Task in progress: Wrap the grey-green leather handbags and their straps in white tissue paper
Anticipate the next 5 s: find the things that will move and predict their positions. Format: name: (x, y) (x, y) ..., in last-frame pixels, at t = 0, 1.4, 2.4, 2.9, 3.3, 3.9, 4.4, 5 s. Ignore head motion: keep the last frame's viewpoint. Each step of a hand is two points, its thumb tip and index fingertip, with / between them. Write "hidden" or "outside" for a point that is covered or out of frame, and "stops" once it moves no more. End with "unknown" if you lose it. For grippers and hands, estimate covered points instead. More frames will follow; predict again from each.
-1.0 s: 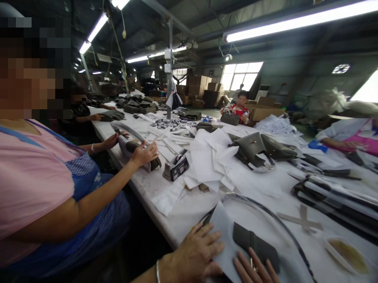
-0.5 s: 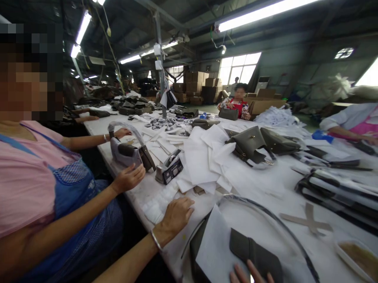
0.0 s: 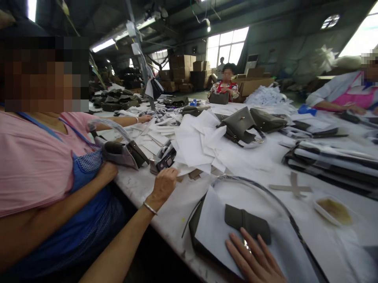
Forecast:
folded white padding sheet: (184, 169) (246, 233) (244, 246) (245, 249) (245, 250) (245, 246) (239, 248) (241, 244)
left hand: (175, 175)/(179, 173) (212, 220)/(225, 218) (248, 260)/(246, 229) (246, 269)/(246, 239) (242, 276)/(250, 250) (239, 263)/(251, 250) (194, 206)/(213, 210) (238, 264)/(266, 264)
right hand: (238, 269)/(226, 246) (261, 262)/(253, 255) (254, 265)/(244, 250) (259, 274)/(247, 251) (253, 276)/(248, 247) (259, 280)/(253, 247) (269, 272)/(265, 259) (339, 212)/(329, 202)

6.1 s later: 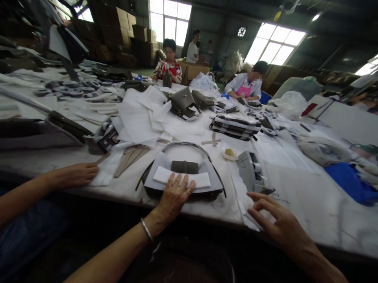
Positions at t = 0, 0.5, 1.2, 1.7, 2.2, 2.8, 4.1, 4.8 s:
folded white padding sheet: (181, 178) (176, 180) (181, 175) (168, 164) (168, 165) (177, 175) (179, 180) (179, 179)
long white tissue strip: (243, 197) (199, 204) (195, 184) (172, 184) (170, 183) (194, 197) (198, 189) (197, 190)
left hand: (186, 189)/(193, 182) (191, 190)/(193, 184) (188, 185)/(198, 178) (168, 177)/(179, 166) (170, 176)/(179, 166) (186, 188)/(196, 178) (186, 196)/(198, 185) (197, 199)/(204, 193)
right hand: (248, 211)/(252, 215) (205, 173)/(207, 175) (200, 145)/(198, 142) (205, 164)/(203, 157) (201, 158)/(198, 164) (200, 205)/(201, 213) (208, 196)/(205, 196) (204, 206)/(198, 204)

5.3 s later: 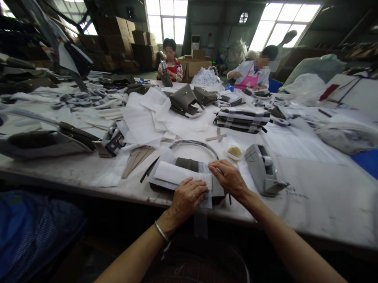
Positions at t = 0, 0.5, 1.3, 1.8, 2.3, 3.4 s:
long white tissue strip: (204, 182) (204, 180) (205, 181) (206, 187) (205, 201) (205, 180)
left hand: (205, 193)/(210, 189) (205, 191)/(209, 187) (205, 193)/(209, 188) (205, 193)/(210, 188) (207, 196)/(209, 189) (206, 193)/(206, 182)
right hand: (211, 168)/(208, 168) (201, 162)/(201, 164) (208, 166)/(206, 167) (210, 219)/(200, 213) (209, 217)/(202, 217) (206, 180)/(206, 185)

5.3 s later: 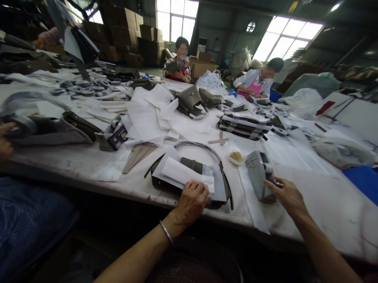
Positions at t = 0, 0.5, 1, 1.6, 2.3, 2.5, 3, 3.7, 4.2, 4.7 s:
grey-green handbag with tissue under its flap: (190, 171) (190, 171) (190, 171) (190, 171) (190, 171) (190, 171) (190, 171) (186, 172) (197, 176) (198, 172)
folded white padding sheet: (188, 176) (189, 175) (187, 174) (185, 175) (185, 172) (186, 172) (184, 175) (180, 180) (199, 183) (199, 180)
long white tissue strip: (208, 181) (208, 181) (207, 181) (206, 179) (208, 185) (208, 184) (206, 180) (212, 178) (216, 177) (216, 177)
piece of clear tape: hidden (286, 186) (280, 203) (206, 184) (201, 181) (204, 181) (204, 180) hidden hidden hidden
left hand: (208, 196)/(208, 187) (207, 193)/(210, 187) (205, 194)/(208, 186) (207, 195)/(208, 190) (207, 194)/(209, 186) (206, 194)/(208, 189) (206, 195)/(207, 191) (172, 182)/(173, 173) (181, 201)/(191, 192) (176, 207)/(186, 194)
right hand: (264, 178)/(270, 178) (289, 176)/(294, 173) (282, 206)/(284, 207) (211, 188)/(212, 190) (204, 184)/(199, 181) (207, 182)/(202, 173) (208, 166)/(211, 163) (192, 174)/(189, 165) (186, 179)/(180, 173) (182, 182)/(178, 175)

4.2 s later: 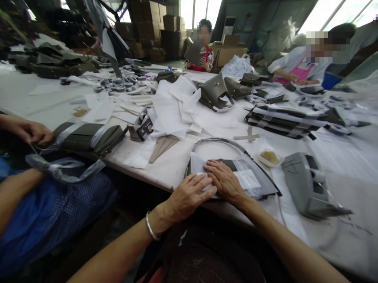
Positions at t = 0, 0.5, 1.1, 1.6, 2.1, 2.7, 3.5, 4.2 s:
grey-green handbag with tissue under its flap: (223, 173) (225, 169) (225, 169) (225, 169) (221, 168) (221, 168) (219, 170) (220, 163)
folded white padding sheet: (227, 182) (227, 179) (227, 179) (227, 179) (223, 174) (221, 169) (219, 170) (215, 155)
long white tissue strip: (245, 178) (245, 178) (245, 178) (245, 178) (242, 171) (244, 175) (245, 174) (241, 161)
long white tissue strip: (288, 204) (288, 204) (288, 204) (288, 204) (288, 204) (286, 196) (289, 221) hidden
left hand: (205, 196)/(216, 188) (199, 201)/(209, 190) (199, 199)/(209, 190) (189, 188)/(203, 179) (193, 183)/(201, 176) (187, 180)/(194, 172) (185, 182)/(193, 172) (183, 176)/(185, 166)
right hand: (210, 174)/(203, 167) (206, 176)/(201, 169) (199, 170)/(198, 157) (209, 194)/(203, 178) (241, 165)/(238, 157) (263, 158)/(263, 159) (279, 188)/(276, 190) unknown

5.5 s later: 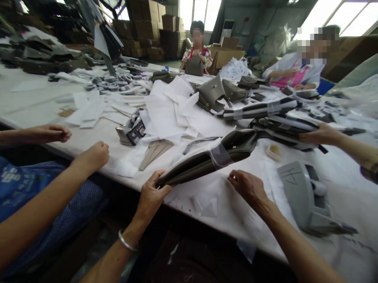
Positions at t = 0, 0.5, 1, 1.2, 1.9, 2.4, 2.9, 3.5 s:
grey-green handbag with tissue under its flap: (207, 159) (213, 184) (213, 177) (210, 178) (206, 178) (205, 182) stops
folded white padding sheet: hidden (208, 178) (214, 185) (212, 184) (209, 182) (209, 183) stops
long white tissue strip: (219, 155) (242, 184) (246, 193) hidden hidden hidden hidden hidden
long white tissue strip: (227, 200) (248, 225) (214, 154) (200, 154) (192, 160) (192, 164) (189, 165) (190, 168)
left hand: (172, 183)/(168, 174) (171, 194)/(177, 181) (188, 193)/(197, 186) (187, 195)/(196, 188) (186, 194)/(195, 186) (187, 194)/(195, 185) (186, 196)/(195, 186) (191, 194)/(191, 176)
right hand: (229, 176)/(229, 178) (250, 173)/(247, 165) (213, 155)/(216, 158) (203, 158)/(206, 158) (197, 157)/(200, 156) (207, 171)/(202, 166) (200, 164)/(198, 166) (195, 183)/(197, 189)

